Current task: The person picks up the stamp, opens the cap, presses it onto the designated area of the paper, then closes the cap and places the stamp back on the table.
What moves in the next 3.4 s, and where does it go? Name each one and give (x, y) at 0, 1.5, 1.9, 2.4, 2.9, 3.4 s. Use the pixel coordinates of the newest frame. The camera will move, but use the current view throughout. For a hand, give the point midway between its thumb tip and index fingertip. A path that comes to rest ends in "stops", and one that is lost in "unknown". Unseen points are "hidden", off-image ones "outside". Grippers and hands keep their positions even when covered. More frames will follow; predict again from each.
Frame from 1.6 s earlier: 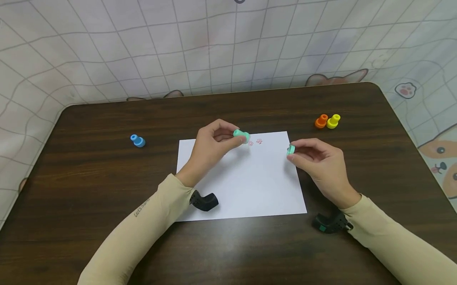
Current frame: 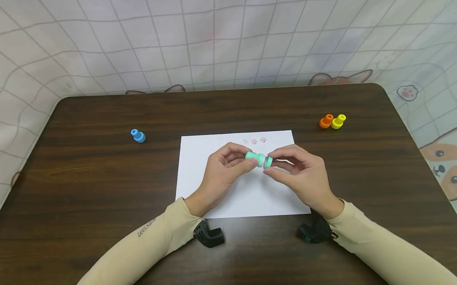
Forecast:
mint green stamp: (255, 158) (257, 161) (258, 163) (262, 169) (264, 169) (279, 158)
mint green stamp cap: (268, 162) (267, 164) (267, 166) (271, 171) (272, 172) (285, 160)
left hand: (252, 157) (254, 161) (255, 161) (258, 168) (260, 169) (248, 154)

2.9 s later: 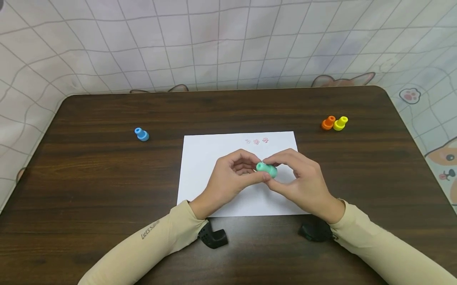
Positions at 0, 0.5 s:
mint green stamp: (266, 169) (281, 158)
mint green stamp cap: (274, 172) (287, 161)
left hand: (262, 169) (251, 154)
right hand: (263, 171) (277, 162)

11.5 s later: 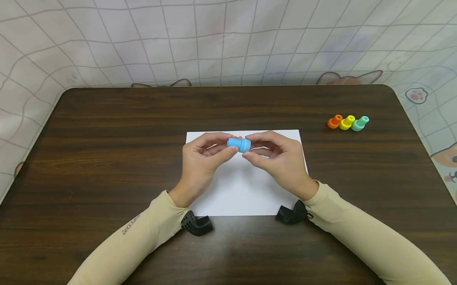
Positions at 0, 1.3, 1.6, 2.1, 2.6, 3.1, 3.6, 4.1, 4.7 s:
blue stamp: (237, 143) (238, 145) (239, 146) (238, 145) (234, 141) (236, 146) (238, 148) (236, 144) (234, 129)
blue stamp cap: (247, 146) (248, 147) (249, 148) (249, 149) (249, 146) (256, 139) (265, 130) (276, 121) (288, 113)
left hand: (233, 144) (236, 142) (238, 143) (236, 142) (232, 138) (236, 144) (238, 147) (234, 142) (233, 130)
right hand: (245, 149) (244, 149) (245, 152) (246, 154) (248, 149) (254, 141) (263, 134) (273, 124) (284, 115)

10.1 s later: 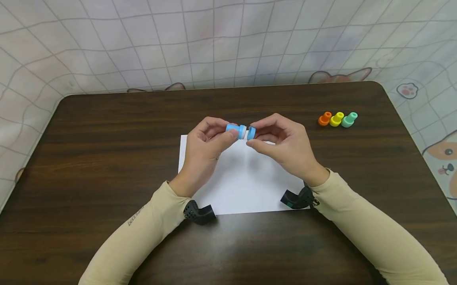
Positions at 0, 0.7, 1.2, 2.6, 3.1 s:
blue stamp: (236, 131) (239, 134) (240, 134) (245, 148) (271, 136)
blue stamp cap: (251, 133) (249, 136) (249, 137) (254, 150) (278, 139)
left hand: (232, 131) (235, 134) (236, 135) (242, 147) (229, 153)
right hand: (251, 138) (248, 140) (248, 141) (242, 149) (266, 138)

